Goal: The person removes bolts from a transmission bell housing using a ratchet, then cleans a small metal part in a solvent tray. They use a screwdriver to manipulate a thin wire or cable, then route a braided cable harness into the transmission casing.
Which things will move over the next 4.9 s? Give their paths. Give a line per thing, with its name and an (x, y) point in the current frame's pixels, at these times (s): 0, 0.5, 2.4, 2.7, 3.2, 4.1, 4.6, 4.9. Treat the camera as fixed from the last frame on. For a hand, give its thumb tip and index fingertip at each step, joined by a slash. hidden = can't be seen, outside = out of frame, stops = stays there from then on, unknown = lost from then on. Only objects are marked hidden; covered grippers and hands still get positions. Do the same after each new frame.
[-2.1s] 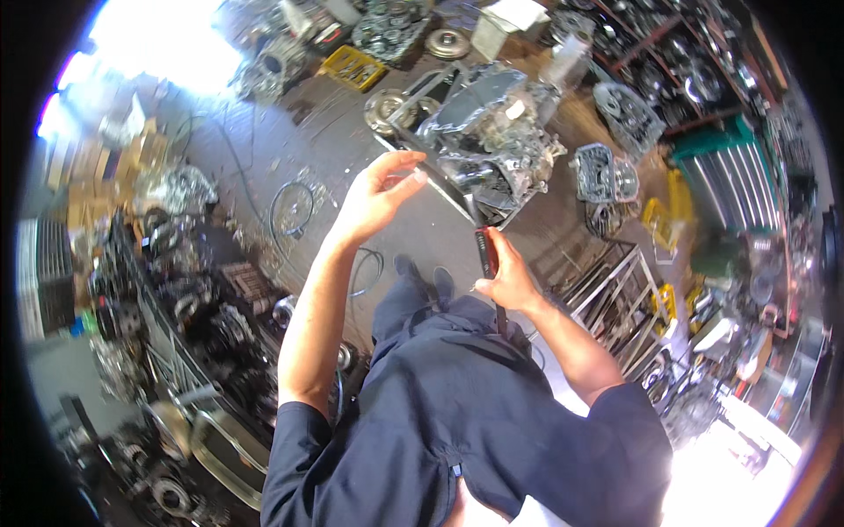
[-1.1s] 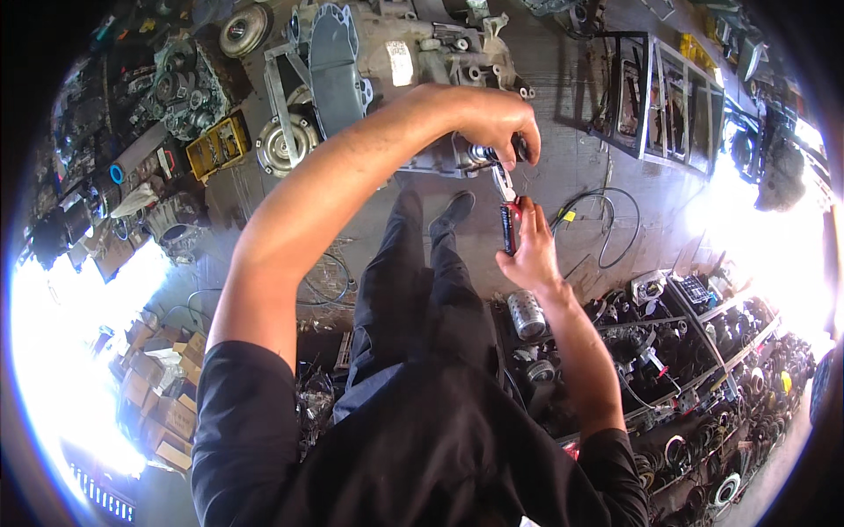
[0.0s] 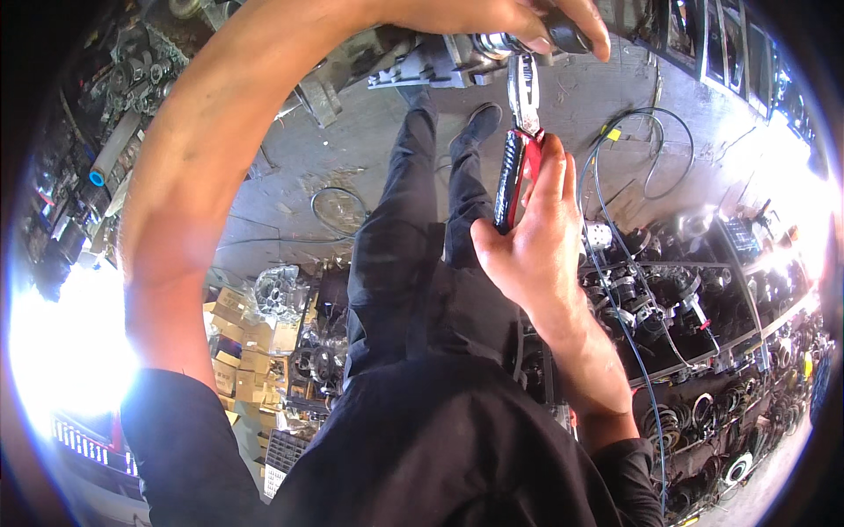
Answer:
red and black handled pliers: (521, 145) (575, 93) (549, 168) (538, 147) (567, 154) (587, 187) (595, 167) (587, 176)
black cylindrical plug: (564, 36) (557, 37) hidden (554, 42) (554, 42) (590, 63) (551, 41) (541, 41)
left hand: (541, 43)/(593, 49) (547, 40)/(610, 44) (548, 76)/(588, 42) (510, 189)/(500, 148) (549, 294)/(558, 158) (558, 306)/(586, 193) (593, 282)/(608, 206) (577, 281)/(597, 219)
right hand: (490, 217)/(547, 137) (595, 121)/(587, 61) (518, 217)/(563, 125) (491, 214)/(557, 121) (526, 220)/(564, 147) (602, 86)/(608, 52) (576, 48)/(575, 27) (567, 49)/(568, 27)

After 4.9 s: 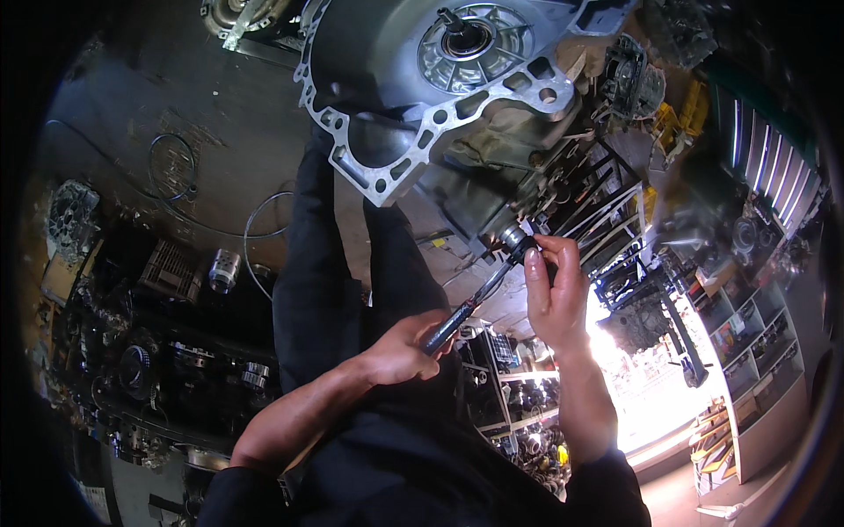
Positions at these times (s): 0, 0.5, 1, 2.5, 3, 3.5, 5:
red and black handled pliers: (466, 311) (463, 315) (473, 326) (471, 338) (471, 338) (480, 341) (482, 334)
black cylindrical plug: (531, 253) (531, 259) (532, 255) (529, 261) (524, 264) (537, 273) (551, 275)
left hand: (432, 377)/(457, 340) (420, 370)/(429, 335) (432, 387)/(437, 346) (429, 391)/(433, 349) (434, 389)/(446, 349) (451, 399)/(457, 361) (454, 405)/(450, 361)
right hand: (530, 255)/(539, 240) (539, 260)/(529, 252) (555, 256)/(534, 254) (550, 247)/(537, 260) (550, 250)/(543, 253) (561, 252)/(548, 264) (533, 300)/(559, 247)

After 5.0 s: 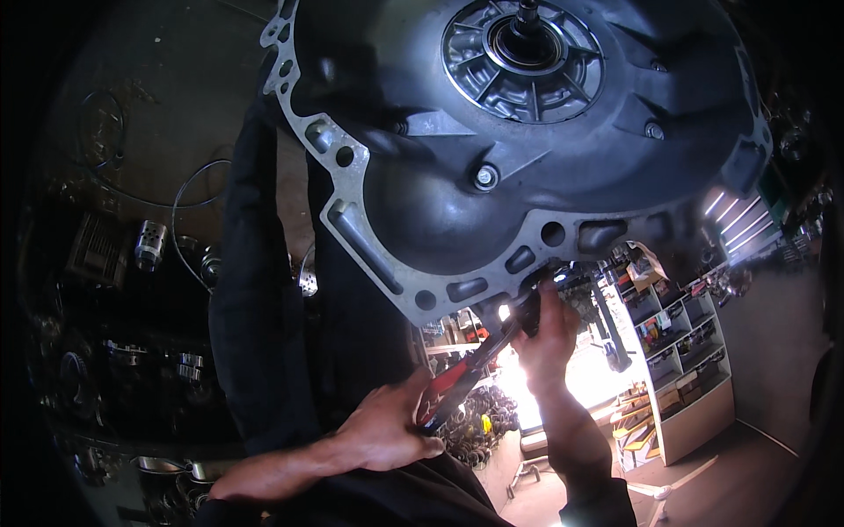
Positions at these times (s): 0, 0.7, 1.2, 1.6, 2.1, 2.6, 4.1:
red and black handled pliers: (462, 373) (469, 384) (507, 373) (492, 352) (478, 361) (456, 389) (476, 364)
black cylindrical plug: (530, 311) (518, 293) (501, 284) (504, 288) (504, 298) hidden (515, 322)
left hand: (439, 447)/(427, 398) (463, 449)/(440, 438) (497, 426)/(451, 429) (467, 417)/(429, 420) (463, 438)/(425, 428) (481, 463)/(397, 437) (463, 464)/(448, 423)
right hand: (501, 324)/(537, 277) (542, 260)/(512, 283) (513, 254)/(482, 262) (516, 257)/(481, 293) (515, 269)/(486, 293) (484, 321)/(497, 286) (481, 314)/(517, 283)

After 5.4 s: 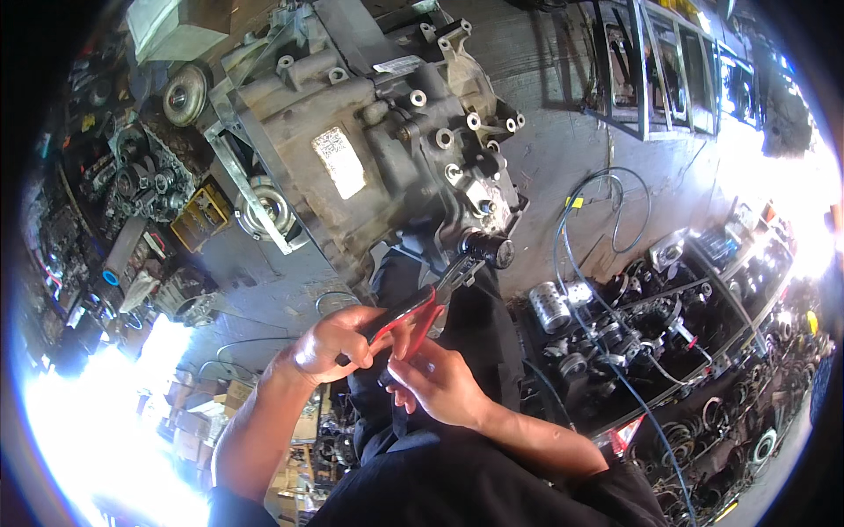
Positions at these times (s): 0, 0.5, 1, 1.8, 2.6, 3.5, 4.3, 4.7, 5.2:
red and black handled pliers: (422, 303) (419, 302) (421, 300) (419, 308) (424, 317) (373, 328) (302, 352) (275, 362) hidden
left hand: (360, 365)/(401, 348) (347, 358)/(387, 348) (360, 356)/(422, 312) (350, 357)/(425, 322) (364, 365)/(433, 339) (375, 365)/(406, 334) (344, 364)/(331, 344) (428, 300)/(436, 244) (425, 288)/(440, 243)
right hand: (392, 367)/(392, 358) (402, 365)/(403, 358) (399, 365)/(404, 357) (397, 367)/(398, 353) (397, 375)/(396, 351) (360, 401)/(315, 352) (315, 421)/(250, 368) (318, 426)/(251, 385) (329, 433)/(266, 406)

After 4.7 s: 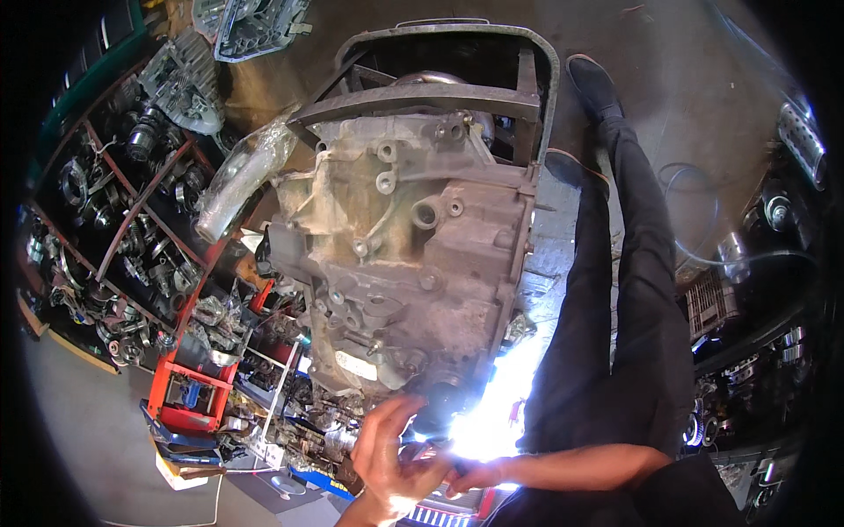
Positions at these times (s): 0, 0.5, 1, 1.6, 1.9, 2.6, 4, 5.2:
red and black handled pliers: (435, 452) hidden hidden (468, 495) (490, 474) (537, 422) (589, 362) outside
black cylindrical plug: (437, 404) (438, 408) (438, 407) (438, 411) (444, 416) (569, 309) (479, 409) hidden
left hand: (456, 435)/(417, 403) (457, 422)/(424, 398) (449, 431)/(425, 394) (472, 415)/(435, 390) (486, 414)/(439, 382) (510, 432)/(511, 428) (576, 363)/(580, 367) outside
right hand: (460, 491)/(418, 468) (464, 496)/(424, 480) (468, 501)/(431, 490) (471, 499)/(441, 493) (483, 491)/(457, 484) (543, 459)/(538, 436) (491, 420)/(446, 401) (620, 521)/(629, 508)

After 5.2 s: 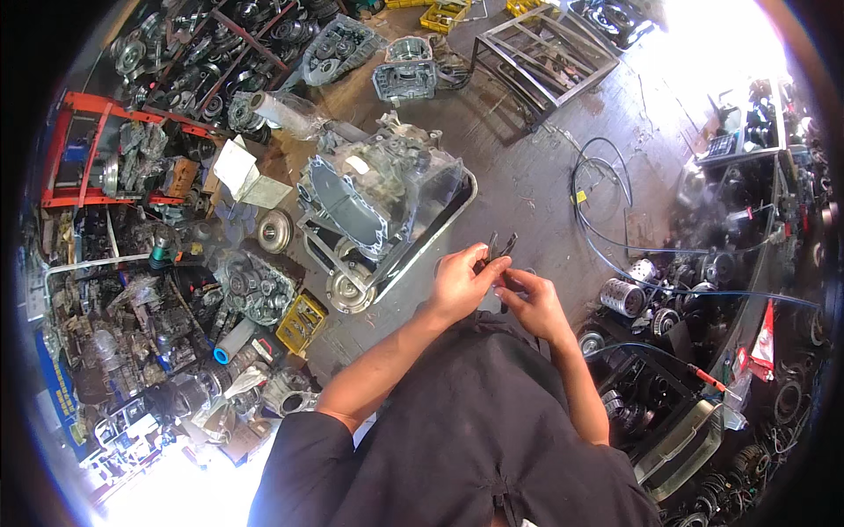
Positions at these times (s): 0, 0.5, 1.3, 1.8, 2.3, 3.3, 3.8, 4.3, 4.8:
red and black handled pliers: (494, 257) (524, 293) (510, 321) (579, 287) (705, 335) (718, 373) stops
orange-handled air blow gun: (709, 379) (709, 379) (709, 379) (709, 379) (709, 379) (713, 378) (733, 218) (739, 209) (753, 240)
left hand: (507, 260)/(491, 269) (535, 281)/(532, 289) (517, 299)/(514, 305) (591, 277)/(583, 277) (572, 241)/(562, 237) (653, 195)/(647, 201) (719, 163)/(720, 167) (719, 156)/(718, 157) (751, 192)/(745, 182)
right hand: (498, 291)/(500, 273) (543, 306)/(539, 299) (516, 324)/(514, 313) (558, 316)/(590, 288) (720, 336)/(714, 339) (703, 365)/(703, 380) (714, 224)/(716, 227) (724, 216)/(721, 223) (741, 237)/(735, 241)

